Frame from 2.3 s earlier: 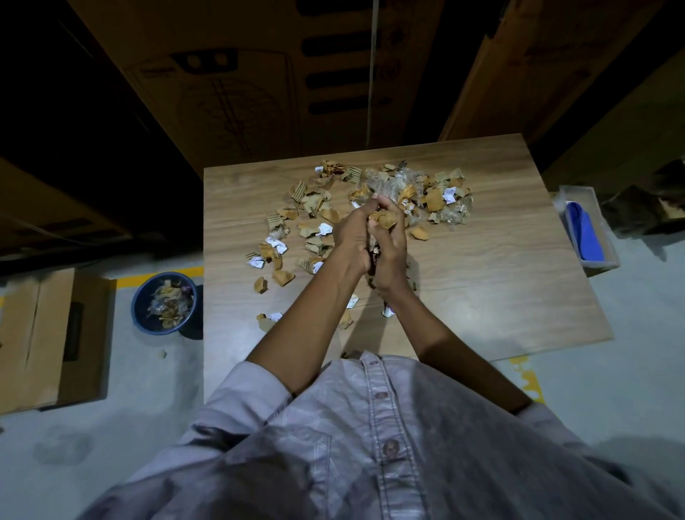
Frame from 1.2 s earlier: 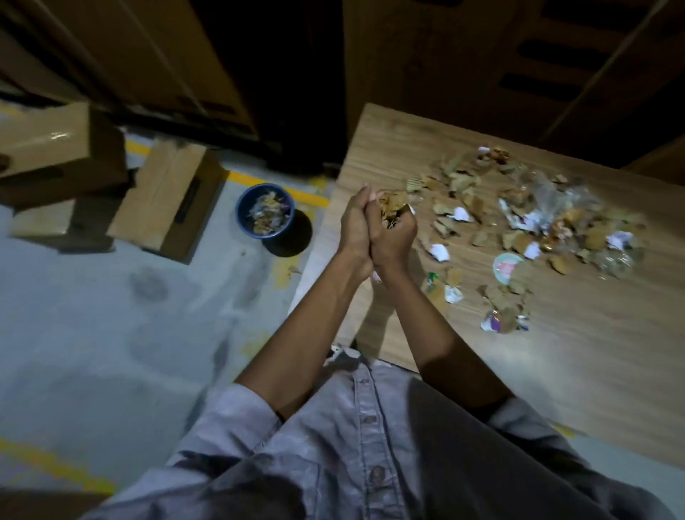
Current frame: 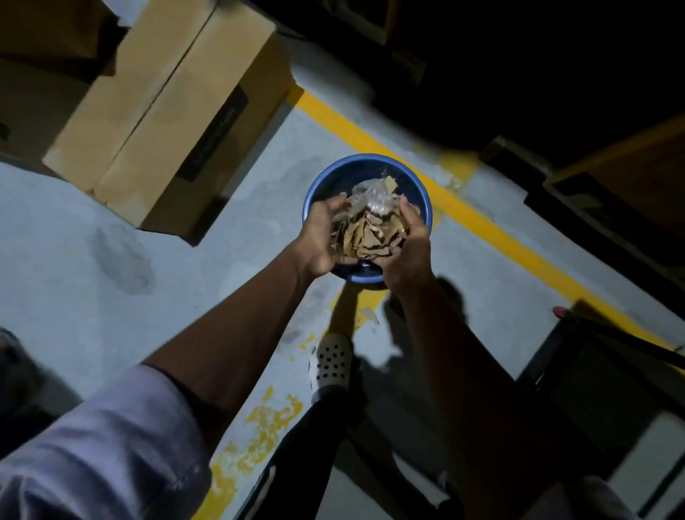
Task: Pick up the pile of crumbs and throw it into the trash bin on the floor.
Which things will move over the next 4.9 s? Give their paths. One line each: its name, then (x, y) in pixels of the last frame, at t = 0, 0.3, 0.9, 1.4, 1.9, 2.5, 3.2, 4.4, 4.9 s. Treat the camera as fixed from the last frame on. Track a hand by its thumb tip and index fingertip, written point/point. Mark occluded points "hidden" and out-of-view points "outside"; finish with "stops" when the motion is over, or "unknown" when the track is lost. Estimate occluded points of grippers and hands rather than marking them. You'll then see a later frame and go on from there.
bunch of torn cardboard scraps: (368, 231) (365, 229) (383, 229) stops
left hand: (349, 199)/(366, 212) (336, 205)/(350, 215) (324, 189)/(342, 204) unknown
right hand: (389, 196)/(387, 202) (410, 211)/(387, 215) (513, 235)/(456, 234) unknown

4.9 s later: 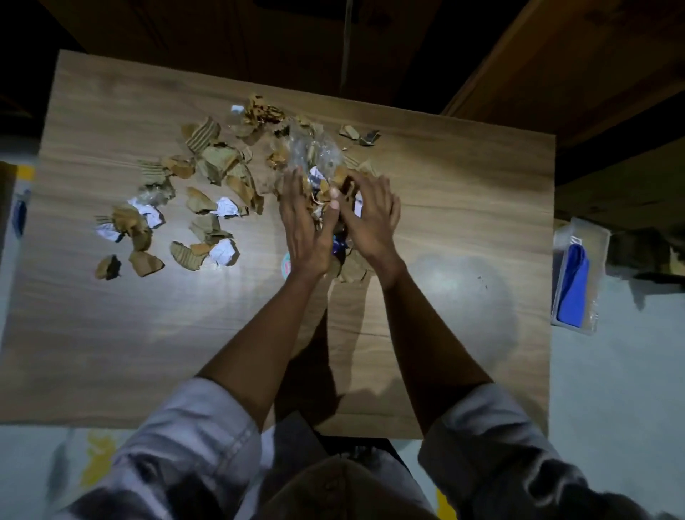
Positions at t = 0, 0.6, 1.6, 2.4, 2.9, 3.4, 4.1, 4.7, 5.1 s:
bunch of clear plastic and cardboard scraps: (332, 198) (325, 199) (293, 223) (252, 245) (252, 257) (243, 253) (218, 275) (212, 280) (190, 292)
left hand: (332, 199)/(298, 174) (315, 193)/(330, 196) (246, 208)/(277, 213) (186, 219)/(229, 223) (220, 211)/(243, 230) (189, 232)/(263, 229) (175, 256)/(215, 236) (128, 241)/(215, 266) (146, 281)/(172, 293)
right hand: (335, 193)/(345, 171) (320, 214)/(327, 205) (280, 225)/(294, 214) (249, 225)/(277, 230) (222, 243)/(242, 246) (159, 283)/(251, 243) (133, 281)/(181, 240) (179, 273)/(193, 262) (154, 288)/(168, 289)

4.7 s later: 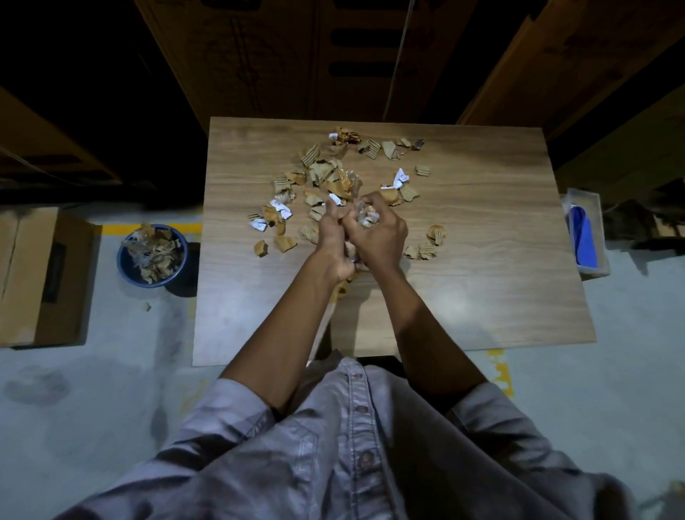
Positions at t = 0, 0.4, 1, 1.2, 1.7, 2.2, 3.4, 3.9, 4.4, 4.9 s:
bunch of clear plastic and cardboard scraps: (360, 226) (356, 229) (204, 237) (138, 241) (113, 244) (143, 250) (153, 255) stops
left hand: (324, 198)/(365, 214) (336, 221)/(356, 222) (197, 238)/(212, 232) (127, 241)/(147, 235) (100, 242)/(109, 237) (139, 254)/(134, 244) (128, 258)/(115, 249) (125, 221)/(118, 212) (309, 282)/(289, 261) (351, 292)/(344, 300)
right hand: (353, 214)/(360, 206) (347, 219)/(355, 218) (189, 234)/(194, 230) (116, 236)/(122, 232) (113, 229)/(119, 228) (139, 242)/(145, 235) (136, 255)/(139, 239) (143, 232)/(144, 212) (319, 276)/(326, 245) (367, 302)/(392, 273)

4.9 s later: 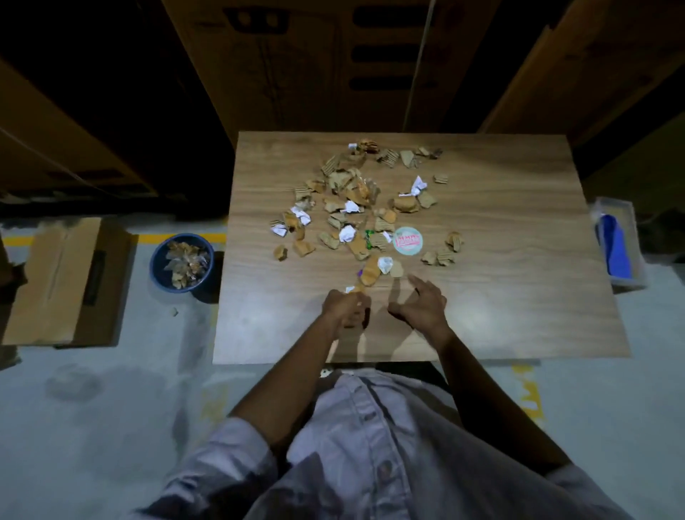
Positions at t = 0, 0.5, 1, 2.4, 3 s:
bunch of cardboard and white paper scraps: (342, 212) (342, 212) (356, 215) (344, 209) (339, 211)
left hand: (367, 296)/(359, 304) (398, 248)/(390, 243) (376, 282)/(380, 275) (381, 234)/(363, 221) (388, 233)/(360, 219)
right hand: (383, 306)/(408, 278) (428, 268)/(452, 243) (394, 243)/(420, 227) (405, 161)/(411, 150) (375, 170)/(367, 162)

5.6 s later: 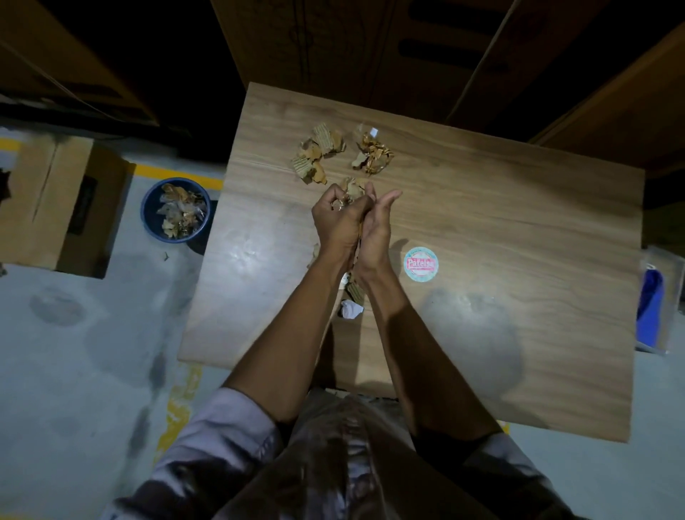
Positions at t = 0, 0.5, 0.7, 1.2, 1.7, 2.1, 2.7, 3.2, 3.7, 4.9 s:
bunch of cardboard and white paper scraps: (355, 218) (351, 226) (350, 230) (344, 242) (344, 231) (343, 243) (336, 242) (327, 248) (318, 271) (327, 296)

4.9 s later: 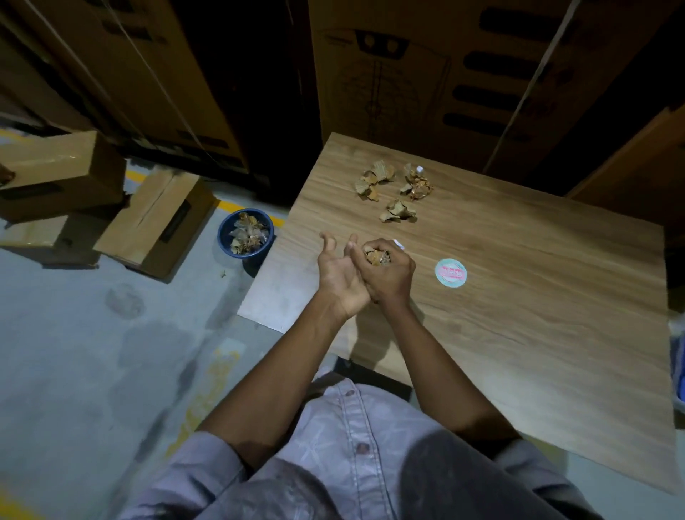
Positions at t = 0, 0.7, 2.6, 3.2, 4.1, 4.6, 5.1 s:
bunch of cardboard and white paper scraps: (374, 259) (211, 206) (247, 232) stops
small cluster of cardboard and paper bits: hidden (382, 268) (382, 268) (382, 268) (382, 268) (383, 267) (410, 248)
left hand: (326, 228)/(359, 238) (191, 189)/(207, 187) (237, 244)/(230, 226) (248, 220)/(234, 200) (346, 316)/(324, 260) (360, 299)/(356, 231) (390, 258)/(365, 215)
right hand: (354, 243)/(362, 249) (198, 187)/(201, 191) (231, 223)/(243, 224) (229, 203)/(238, 196) (396, 303)/(403, 302) (391, 311)/(400, 311) (386, 301)/(418, 285)

